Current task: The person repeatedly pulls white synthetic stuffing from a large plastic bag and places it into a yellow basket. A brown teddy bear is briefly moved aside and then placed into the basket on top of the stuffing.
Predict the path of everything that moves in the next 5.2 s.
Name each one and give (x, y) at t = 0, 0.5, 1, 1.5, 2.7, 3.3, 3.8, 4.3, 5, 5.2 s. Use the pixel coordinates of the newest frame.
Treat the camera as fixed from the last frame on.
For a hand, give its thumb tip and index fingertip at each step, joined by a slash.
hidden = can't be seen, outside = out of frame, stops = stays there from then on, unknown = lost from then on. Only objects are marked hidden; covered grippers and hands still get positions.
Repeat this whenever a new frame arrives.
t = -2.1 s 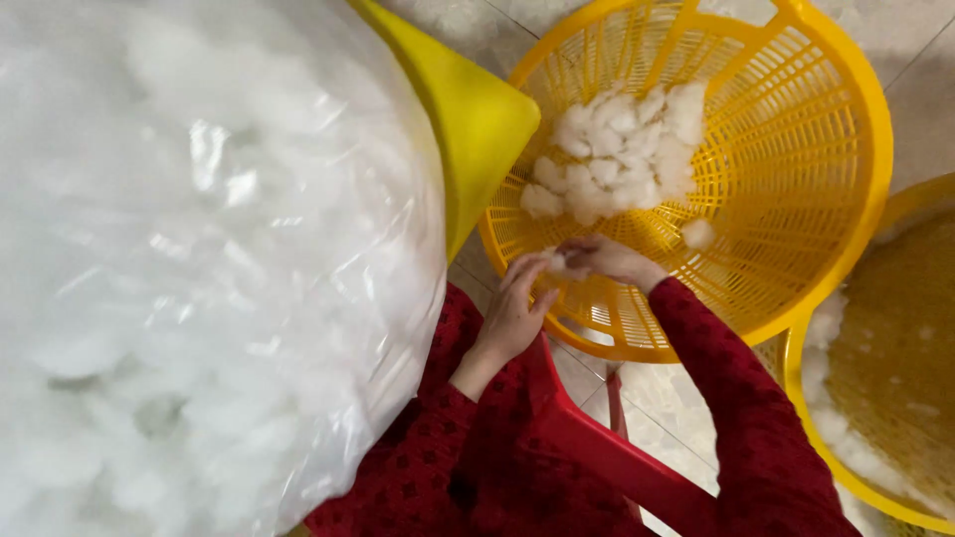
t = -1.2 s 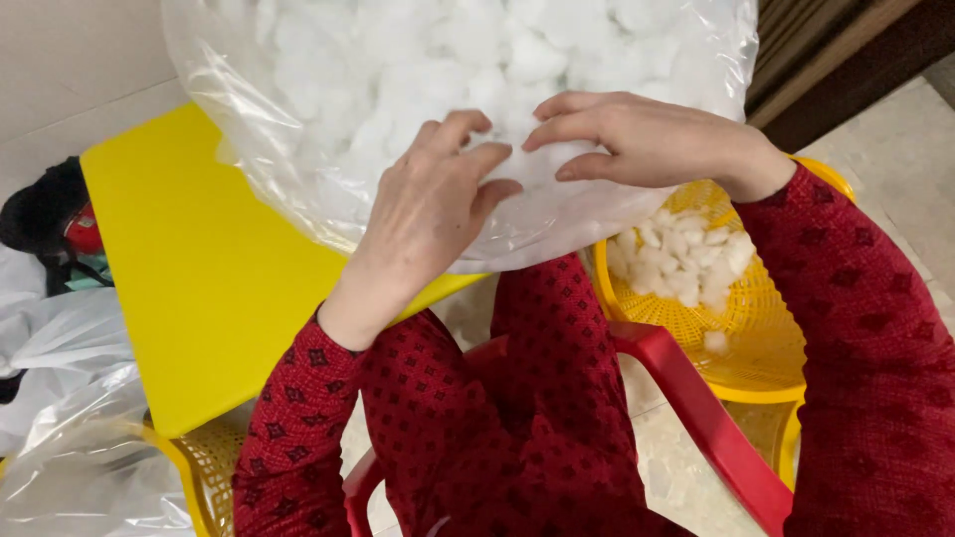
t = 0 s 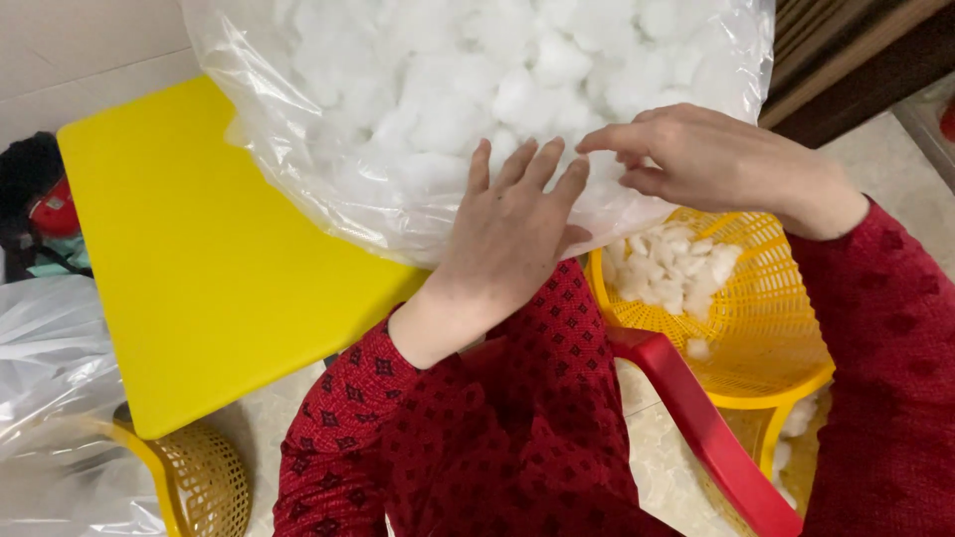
large white stuffing clump: (613, 269) (613, 269) (613, 269) (613, 269) (613, 269) (613, 269) (618, 270) (663, 261) (785, 235) (620, 128)
left hand: (579, 231)/(577, 158) (731, 284)/(766, 203) (733, 328)/(757, 289) (702, 323)/(715, 291) (609, 185)/(625, 129) (690, 313)/(700, 296) (671, 293)/(673, 281) (658, 277)/(648, 245) (712, 271)/(742, 224) (578, 157)/(599, 105)
right hand: (625, 183)/(592, 148) (773, 239)/(770, 191) (771, 308)/(776, 297) (686, 357)/(698, 348) (729, 235)/(735, 195) (750, 268)/(752, 258) (603, 293)/(604, 279) (690, 279)/(672, 274) (811, 255)/(882, 199) (651, 137)/(665, 66)

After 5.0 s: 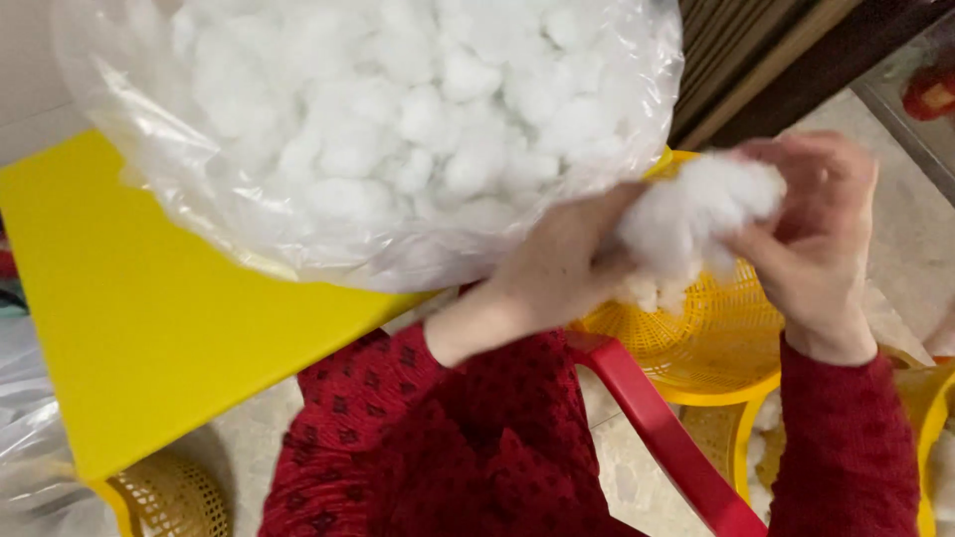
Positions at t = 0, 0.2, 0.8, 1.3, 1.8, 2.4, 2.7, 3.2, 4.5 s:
large white stuffing clump: (694, 213) (520, 122) (471, 185) hidden hidden hidden hidden hidden hidden
left hand: (628, 259)/(650, 207) (481, 157)/(491, 102) (443, 210)/(448, 192) (414, 156)/(383, 60) (417, 188)/(419, 79) (643, 304)/(661, 283) (633, 307)/(641, 287) (617, 304)/(620, 290) (467, 159)/(460, 63)
right hand: (724, 232)/(780, 166) (548, 128)/(543, 55) (484, 167)/(470, 173) (468, 137)/(393, 59) (513, 147)/(449, 85) (671, 248)/(667, 225) (618, 283)/(620, 271) (603, 291)/(607, 282) (489, 162)/(481, 63)

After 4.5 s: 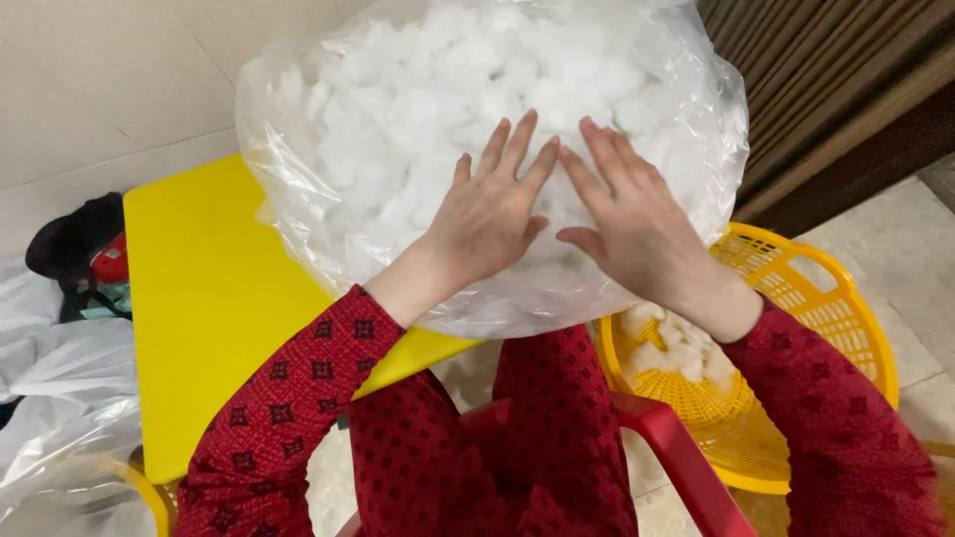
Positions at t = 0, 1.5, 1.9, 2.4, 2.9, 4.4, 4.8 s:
white stuffing clump: hidden (652, 357) (652, 357) (684, 341) (752, 350) hidden hidden
left hand: (540, 230)/(545, 147) (695, 379)/(734, 362) (678, 372)/(685, 361) (675, 366)/(684, 351) (734, 373)/(731, 314) (690, 342)/(725, 316) (654, 355)/(664, 335)
right hand: (563, 237)/(568, 150) (759, 331)/(759, 312) (670, 378)/(673, 373) (698, 368)/(699, 356) (792, 359)/(775, 328) (706, 358)/(706, 335) (647, 368)/(650, 364)

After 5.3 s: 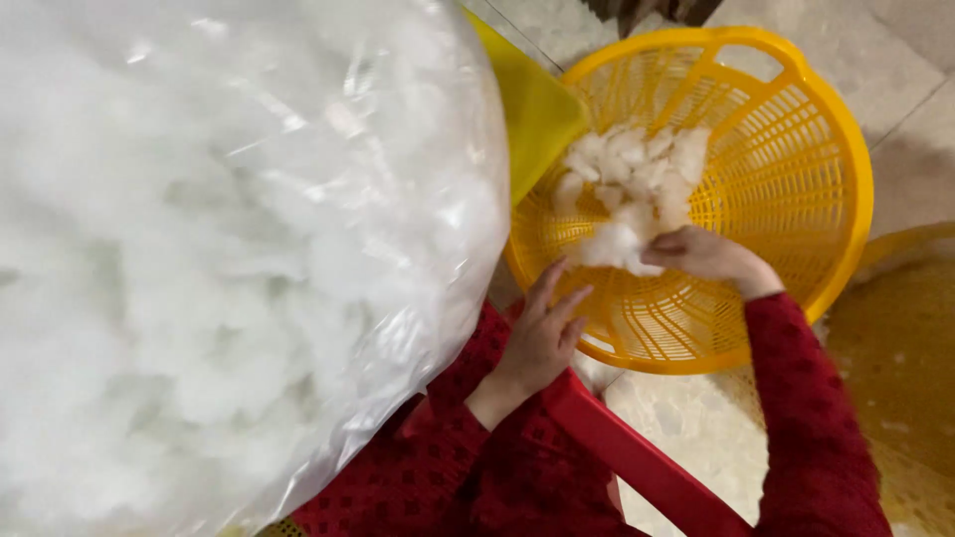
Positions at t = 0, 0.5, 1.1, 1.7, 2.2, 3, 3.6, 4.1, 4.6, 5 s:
white stuffing clump: (619, 243) (452, 419) (192, 397) hidden hidden hidden hidden hidden hidden hidden
white stuffing clump: hidden hidden hidden hidden hidden (681, 222) (654, 228) (675, 319) (335, 355) (297, 329)
left hand: (584, 321)/(589, 285) (375, 509)/(366, 523) (166, 421)/(163, 425) (215, 333)/(102, 230) (197, 351)/(115, 264) (644, 289)/(656, 265) (619, 285)/(627, 265) (664, 327)/(663, 282) (323, 478)/(322, 466) (390, 438)/(348, 405)
right hand: (651, 260)/(652, 255) (625, 461)/(555, 406) (253, 402)/(236, 385) (290, 352)/(170, 251) (208, 397)/(127, 314) (690, 225)/(693, 205) (634, 264)/(643, 246) (731, 315)/(704, 312) (458, 341)/(421, 331) (345, 330)/(282, 311)

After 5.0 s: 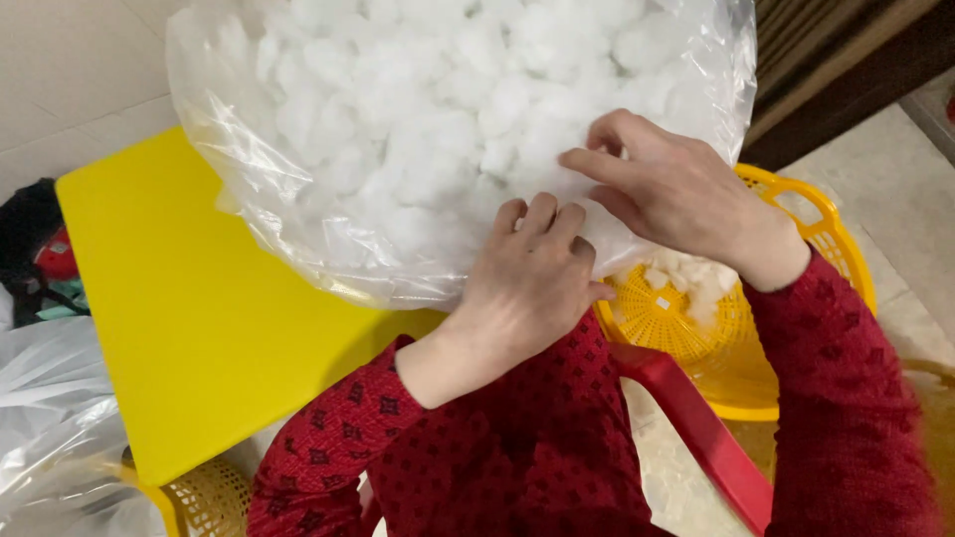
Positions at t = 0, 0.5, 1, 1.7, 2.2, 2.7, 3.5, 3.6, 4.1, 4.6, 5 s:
white stuffing clump: (638, 275) (638, 275) (638, 275) (638, 275) (638, 275) (638, 275) (638, 275) (638, 275) (638, 275) (642, 279) (664, 273)
left hand: (596, 293)/(570, 261) (566, 238)/(546, 203) (445, 191)/(447, 108) (453, 150)/(444, 42) (453, 188)/(459, 105) (463, 173)/(447, 32) (490, 190)/(483, 96) (631, 263)/(617, 237) (684, 330)/(698, 313) (692, 344)/(697, 324) (689, 342)/(692, 323)
right hand: (598, 204)/(573, 170) (610, 178)/(587, 173) (516, 187)/(489, 119) (538, 104)/(531, 63) (565, 96)/(555, 60) (530, 97)/(539, 18) (683, 217)/(695, 170) (798, 226)/(812, 193) (666, 335)/(669, 325) (615, 297)/(621, 286) (662, 292)/(652, 285)

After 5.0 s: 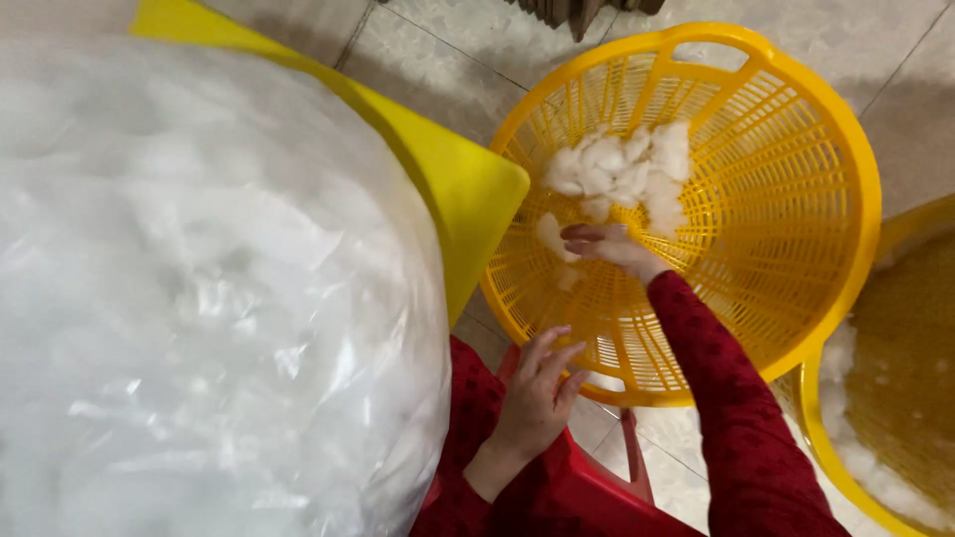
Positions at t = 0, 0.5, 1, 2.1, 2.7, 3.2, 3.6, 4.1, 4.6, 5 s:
white stuffing clump: (664, 206) (664, 206) (664, 206) (664, 206) (664, 206) (629, 209) (620, 282) outside outside hidden
left hand: (584, 376)/(580, 343) outside outside outside (628, 353)/(630, 317) (605, 347)/(604, 321) (605, 321)/(574, 269) outside outside outside
right hand: (571, 247)/(562, 234) outside/(628, 521) outside outside (669, 196)/(689, 171) (619, 216)/(631, 197) (691, 305)/(650, 294) outside (34, 474)/outside (33, 443)/(45, 365)

